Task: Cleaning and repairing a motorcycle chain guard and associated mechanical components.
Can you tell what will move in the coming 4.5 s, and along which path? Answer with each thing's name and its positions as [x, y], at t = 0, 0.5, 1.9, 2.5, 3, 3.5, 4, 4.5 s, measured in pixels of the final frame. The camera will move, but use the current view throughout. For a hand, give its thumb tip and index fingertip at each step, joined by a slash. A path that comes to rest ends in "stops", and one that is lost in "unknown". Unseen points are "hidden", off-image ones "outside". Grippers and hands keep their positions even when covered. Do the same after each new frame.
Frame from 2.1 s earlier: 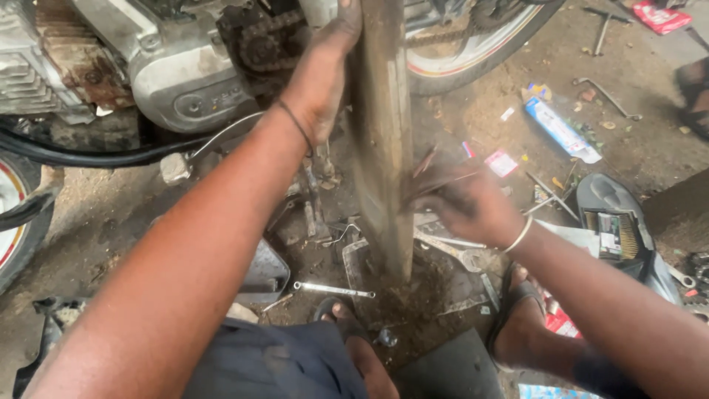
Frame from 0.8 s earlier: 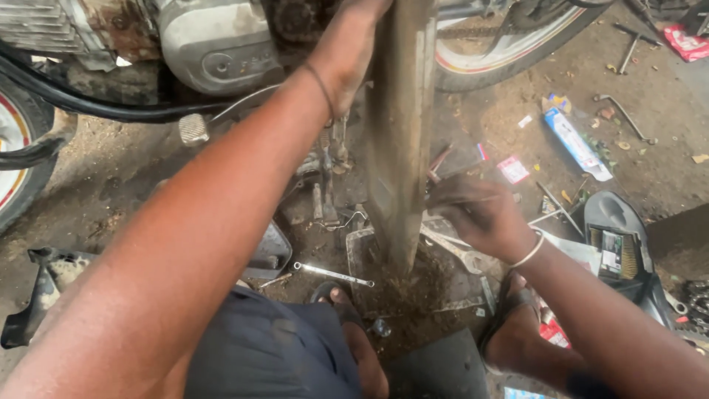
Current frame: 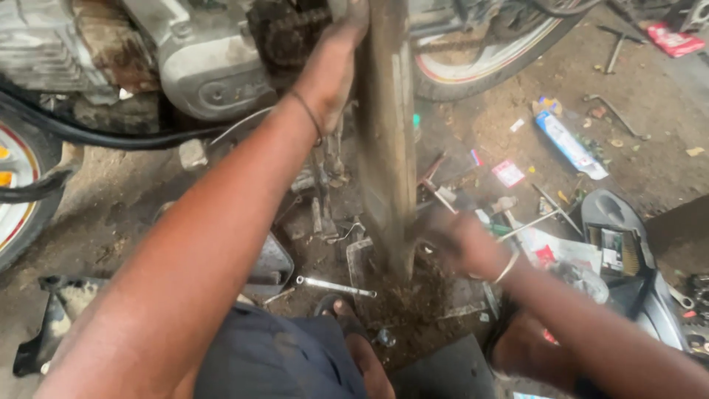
dirty motorcycle chain guard: [389, 133] [394, 132] [387, 148] [396, 158] [403, 163] [397, 159] stops
orange-handled scraper blade: [438, 227] [437, 249] [446, 226] [460, 210] [457, 218] [449, 199] [444, 213] [448, 228]
left hand: [366, 14]/[386, 17] [368, 9]/[392, 11] [354, 7]/[374, 9] [375, 11]/[402, 23] [386, 3]/[406, 11] [382, 3]/[396, 12] [381, 2]/[405, 11] [375, 2]/[411, 21]
right hand: [429, 242]/[422, 234] [424, 254]/[415, 249] [429, 242]/[426, 235] [439, 226]/[433, 219] [436, 230]/[431, 221] [435, 214]/[441, 201] [426, 228]/[425, 216] [422, 232]/[429, 217]

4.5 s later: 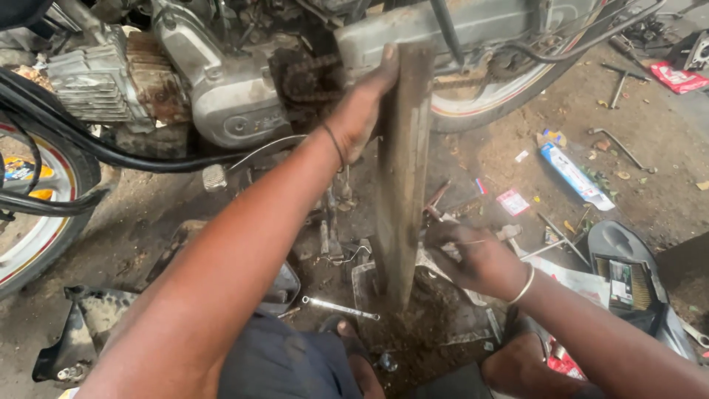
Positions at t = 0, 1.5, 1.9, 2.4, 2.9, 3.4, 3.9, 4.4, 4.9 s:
dirty motorcycle chain guard: [404, 180] [397, 172] [402, 167] [390, 163] [388, 164] [384, 166] [375, 157] [365, 159] [372, 162]
orange-handled scraper blade: [455, 245] [450, 230] [458, 229] [472, 235] [461, 263] [459, 252] [450, 270] [429, 262] [445, 259]
left hand: [388, 48]/[420, 60] [380, 41]/[411, 51] [386, 39]/[416, 54] [371, 38]/[410, 54] [365, 46]/[398, 56] [340, 54]/[357, 61] [326, 35]/[360, 57] [318, 36]/[339, 56] [322, 41]/[350, 53]
right hand: [431, 249]/[438, 234] [430, 241]/[435, 224] [432, 238]/[438, 228] [442, 232]/[448, 226] [431, 243]/[440, 242] [427, 234]/[432, 230] [442, 257]/[437, 241] [430, 247]/[419, 230] [418, 239]/[426, 234]

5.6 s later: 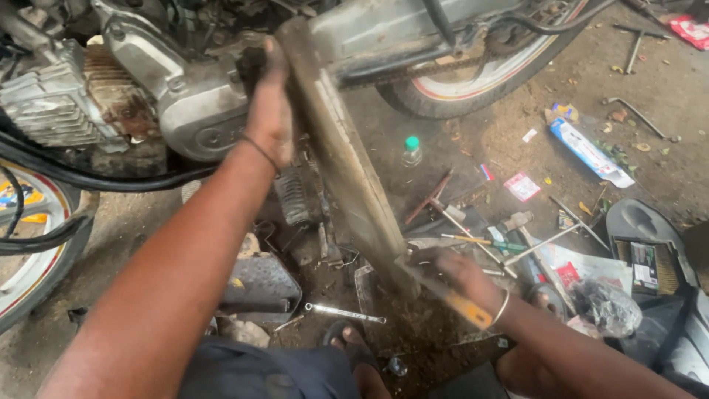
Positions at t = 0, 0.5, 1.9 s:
orange-handled scraper blade: [445, 295] [465, 282] [448, 291]
left hand: [268, 41]/[297, 62] [276, 54]/[324, 64] [277, 50]/[302, 55]

